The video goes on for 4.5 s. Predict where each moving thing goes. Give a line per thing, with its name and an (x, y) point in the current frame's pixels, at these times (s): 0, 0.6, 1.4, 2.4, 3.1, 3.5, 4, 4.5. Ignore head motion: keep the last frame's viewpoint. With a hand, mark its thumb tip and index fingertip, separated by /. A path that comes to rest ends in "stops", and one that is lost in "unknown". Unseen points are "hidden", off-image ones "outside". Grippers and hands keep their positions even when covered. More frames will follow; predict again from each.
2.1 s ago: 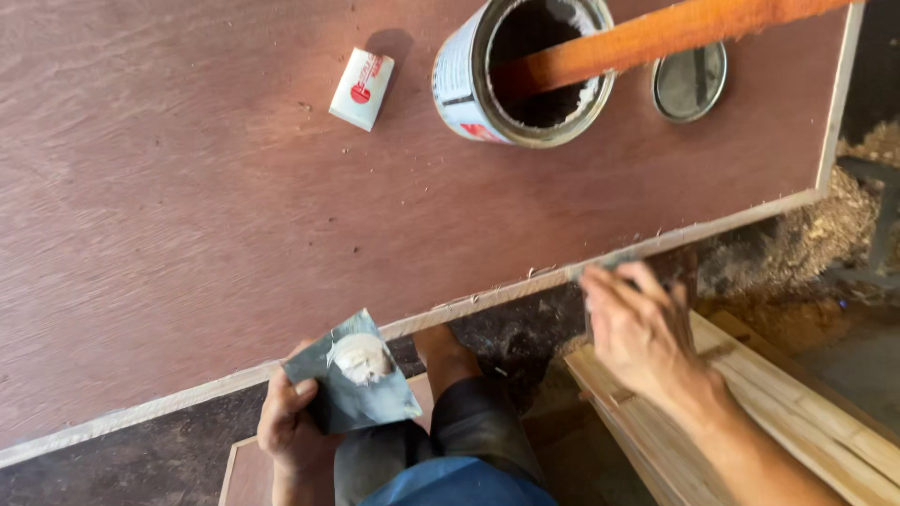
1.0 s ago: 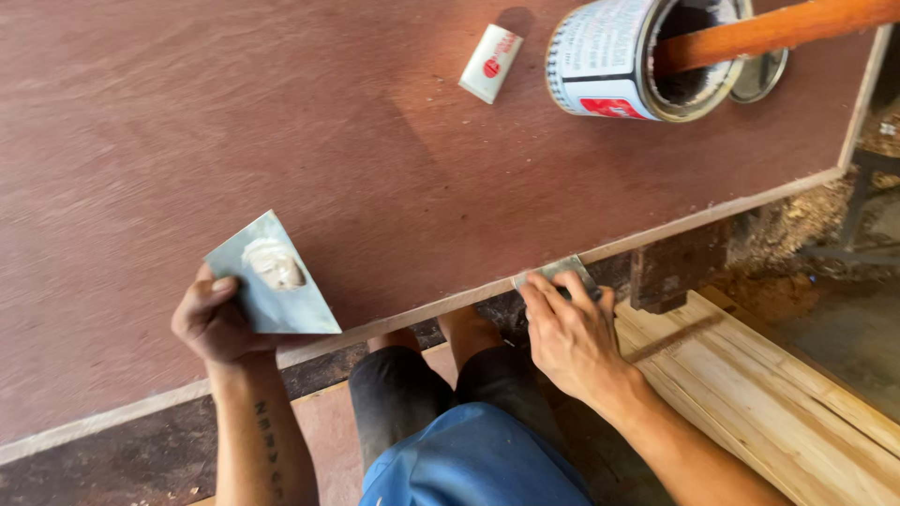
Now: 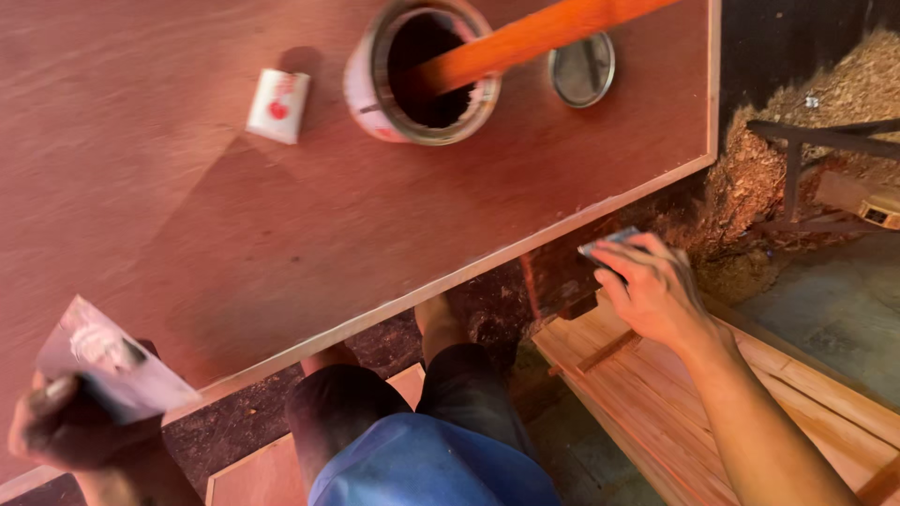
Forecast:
metal scraper plate with putty blob: (112, 365) (435, 307) (462, 252) (425, 239) (464, 217) (476, 210) (483, 206) (434, 245)
plain square metal scraper: (615, 249) (624, 215) (677, 196) (712, 168) (671, 193) (613, 220) (584, 245) (564, 241)
left hand: (69, 387)/(86, 341) (392, 309)/(411, 282) (419, 237)/(434, 232) (391, 232)/(408, 211) (435, 208)/(447, 188) (444, 202)/(460, 182) (444, 200)/(461, 178) (400, 252)/(415, 220)
right hand: (600, 273)/(594, 248) (597, 238)/(591, 215) (649, 216)/(648, 196) (686, 195)/(682, 174) (652, 219)/(641, 197) (587, 240)/(578, 220) (561, 268)/(549, 244) (543, 271)/(529, 241)

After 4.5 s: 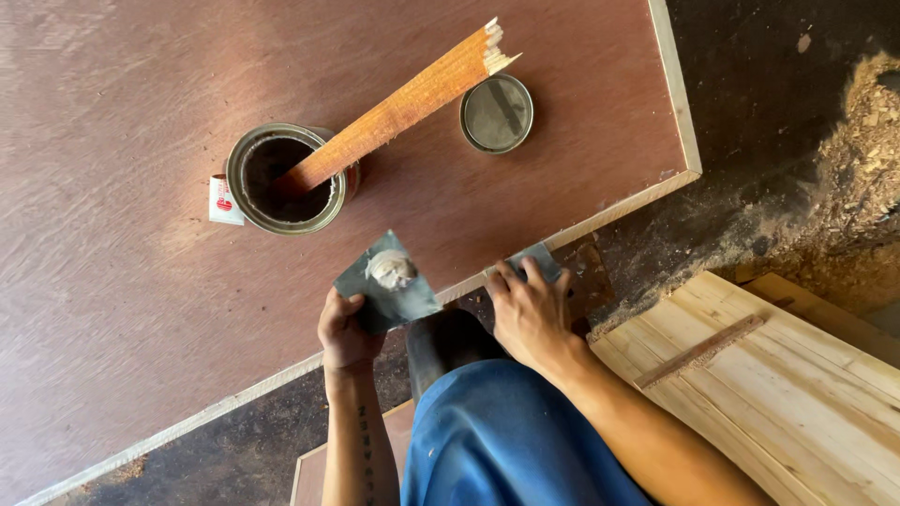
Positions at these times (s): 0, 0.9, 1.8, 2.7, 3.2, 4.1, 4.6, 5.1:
metal scraper plate with putty blob: (388, 285) (468, 266) (501, 261) (565, 295) (594, 310) (505, 233) (476, 280) (475, 285)
plain square metal scraper: (527, 273) (617, 306) (648, 343) (684, 398) (691, 394) (688, 246) (665, 222) (673, 222)
left hand: (353, 295)/(372, 264) (428, 270)/(445, 241) (453, 265)/(469, 230) (530, 297)/(560, 271) (562, 315)/(591, 293) (475, 228)/(499, 213) (443, 252)/(471, 256) (440, 259)/(473, 259)
right hand: (505, 303)/(492, 273) (679, 288)/(638, 252) (638, 354)/(635, 315) (655, 478)/(674, 443) (657, 462)/(677, 437) (660, 282)/(668, 249) (641, 251)/(654, 225) (647, 247)/(661, 224)

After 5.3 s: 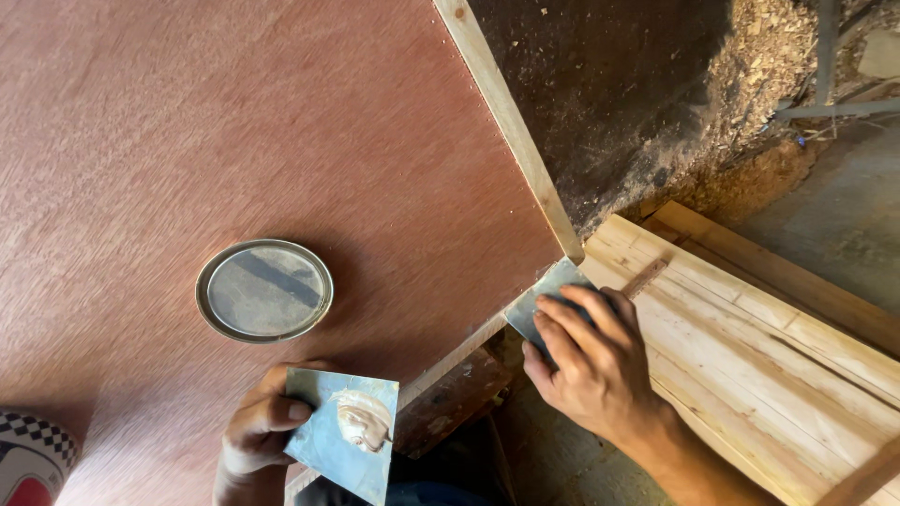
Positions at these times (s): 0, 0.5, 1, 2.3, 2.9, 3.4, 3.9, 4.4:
metal scraper plate with putty blob: (342, 430) (351, 420) (342, 421) (347, 400) (345, 397) (459, 352) (646, 309) (707, 311)
plain square metal scraper: (553, 306) (556, 317) (551, 303) (551, 315) (560, 318) (635, 337) (783, 366) (771, 327)
left hand: (286, 413)/(334, 387) (296, 402)/(342, 372) (287, 403)/(333, 376) (291, 384)/(328, 349) (292, 383)/(330, 349) (418, 356)/(440, 321) (606, 320)/(621, 279) (676, 330)/(692, 310)
right hand: (529, 344)/(540, 314) (535, 349)/(542, 319) (525, 342)/(539, 311) (529, 352)/(541, 320) (538, 345)/(547, 320) (710, 328)/(632, 285) (816, 398)/(788, 369) (771, 364)/(774, 326)

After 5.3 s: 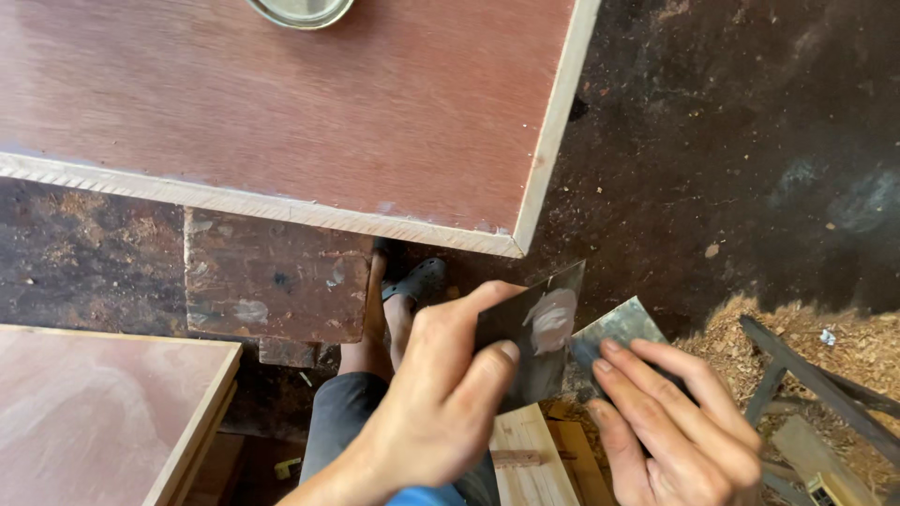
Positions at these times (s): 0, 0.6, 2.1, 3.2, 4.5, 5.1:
metal scraper plate with putty blob: (532, 337) (506, 277) (362, 348) (533, 366) (531, 337) (400, 353)
plain square metal scraper: (626, 351) (602, 336) (594, 317) (537, 188) (571, 184) (565, 176)
left hand: (501, 349)/(507, 291) (484, 316)/(500, 254) (343, 380)/(341, 335) (537, 394)/(517, 377) (531, 373)/(492, 334) (390, 382)/(378, 345)
right hand: (600, 389)/(604, 357) (603, 367)/(602, 334) (626, 301)/(594, 284) (564, 209)/(534, 218) (591, 211)/(552, 205) (583, 211)/(547, 202)

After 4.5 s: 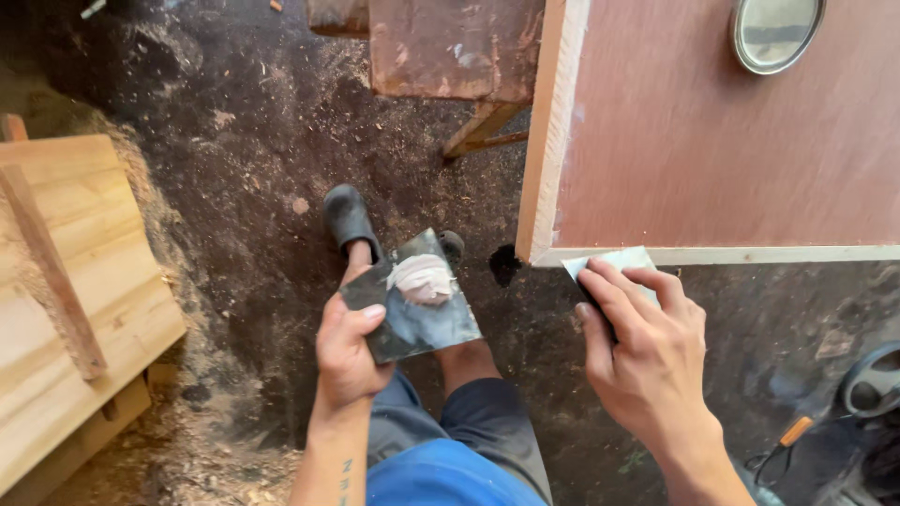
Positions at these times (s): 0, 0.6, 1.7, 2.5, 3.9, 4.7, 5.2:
metal scraper plate with putty blob: (412, 301) (365, 147) (409, 210) (384, 199) (408, 191) (545, 175) (573, 132)
plain square metal scraper: (616, 284) (614, 277) (605, 257) (650, 274) (611, 260) (615, 233) (692, 306)
left hand: (372, 316)/(393, 258) (319, 139)/(358, 116) (366, 219)/(399, 180) (342, 206)/(381, 157) (363, 202)/(408, 158) (521, 181)/(563, 150) (543, 146)/(563, 116)
right hand: (587, 310)/(588, 274) (580, 303)/(580, 269) (572, 293)/(570, 248) (620, 306)/(615, 267) (603, 310)/(578, 255) (604, 292)/(585, 226) (673, 342)/(676, 294)

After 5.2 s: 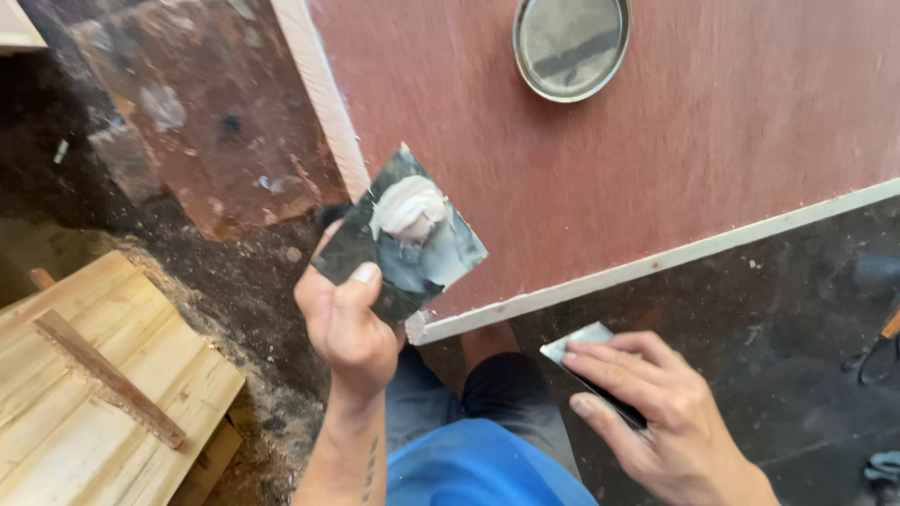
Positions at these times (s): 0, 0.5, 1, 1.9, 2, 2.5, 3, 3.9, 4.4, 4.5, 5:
metal scraper plate with putty blob: (401, 239) (377, 195) (372, 174) (323, 176) (328, 176) (355, 169) (381, 159) (447, 240) (602, 279) (619, 275) (733, 276)
plain square metal scraper: (591, 360) (578, 314) (620, 298) (708, 259) (702, 279) (643, 295) (544, 315) (539, 289) (632, 348) (658, 364) (768, 319)
left hand: (367, 271)/(390, 223) (347, 229)/(365, 179) (344, 202)/(362, 154) (293, 213)/(278, 183) (292, 216)/(276, 187) (327, 206)/(311, 174) (355, 185)/(380, 163) (413, 278)/(457, 227) (566, 296)/(604, 257) (583, 287)/(618, 250) (711, 322)/(732, 265)
right hand: (577, 400)/(570, 353) (537, 350)/(536, 314) (583, 331)/(578, 297) (665, 291)/(665, 260) (660, 307)/(660, 278) (599, 326)/(598, 292) (505, 350)/(503, 311) (510, 339)/(515, 284) (618, 396)/(610, 352) (661, 403)/(645, 366) (745, 364)/(758, 316)

